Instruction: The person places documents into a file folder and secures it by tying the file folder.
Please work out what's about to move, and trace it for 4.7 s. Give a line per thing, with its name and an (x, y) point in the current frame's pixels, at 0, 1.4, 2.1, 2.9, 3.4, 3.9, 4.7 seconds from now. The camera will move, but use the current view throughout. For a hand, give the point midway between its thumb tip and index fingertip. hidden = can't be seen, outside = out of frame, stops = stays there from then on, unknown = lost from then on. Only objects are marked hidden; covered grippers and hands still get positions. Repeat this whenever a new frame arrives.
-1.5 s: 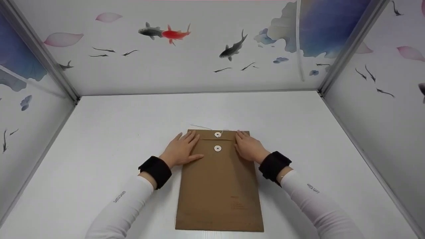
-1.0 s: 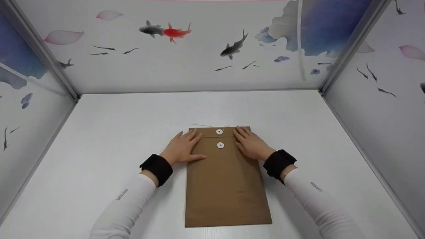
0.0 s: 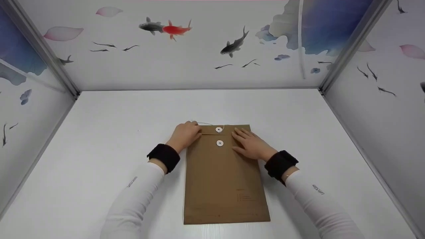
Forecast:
white closure string: (209, 124) (214, 125) (214, 125) (216, 123) (218, 125) (215, 135) (210, 153)
left hand: (204, 134) (206, 125) (206, 124) (208, 122) (205, 128) (203, 153) (197, 182)

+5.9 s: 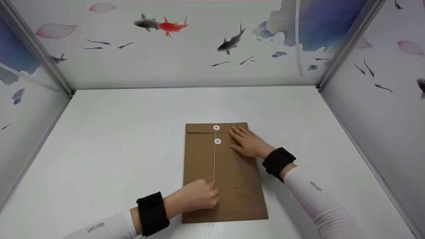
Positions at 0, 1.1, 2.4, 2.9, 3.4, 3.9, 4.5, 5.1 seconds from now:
white closure string: (214, 161) (222, 159) (227, 170) stops
left hand: (213, 194) (236, 193) (210, 145) (211, 141) stops

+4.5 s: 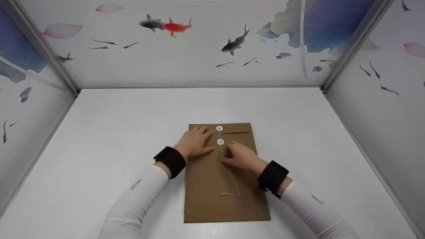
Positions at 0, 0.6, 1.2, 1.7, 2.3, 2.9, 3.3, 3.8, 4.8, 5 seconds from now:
white closure string: (230, 171) (231, 171) (234, 167) (240, 159) (245, 135) (241, 125) (238, 122) (231, 121) (221, 122) (221, 120)
right hand: (228, 159) (229, 156) (228, 157) (237, 152) (246, 136) (246, 126) (242, 122) (235, 121) (222, 119) (224, 117)

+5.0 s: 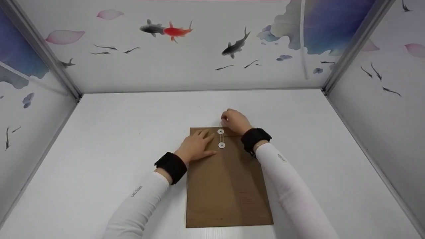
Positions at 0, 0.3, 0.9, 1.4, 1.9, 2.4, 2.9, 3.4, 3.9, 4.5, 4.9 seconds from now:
white closure string: (222, 123) (222, 122) (222, 123) (222, 123) (222, 123) (222, 123) (221, 123) (217, 129) (214, 135) (209, 141) (210, 147)
right hand: (225, 121) (228, 122) (237, 131) (240, 138) stops

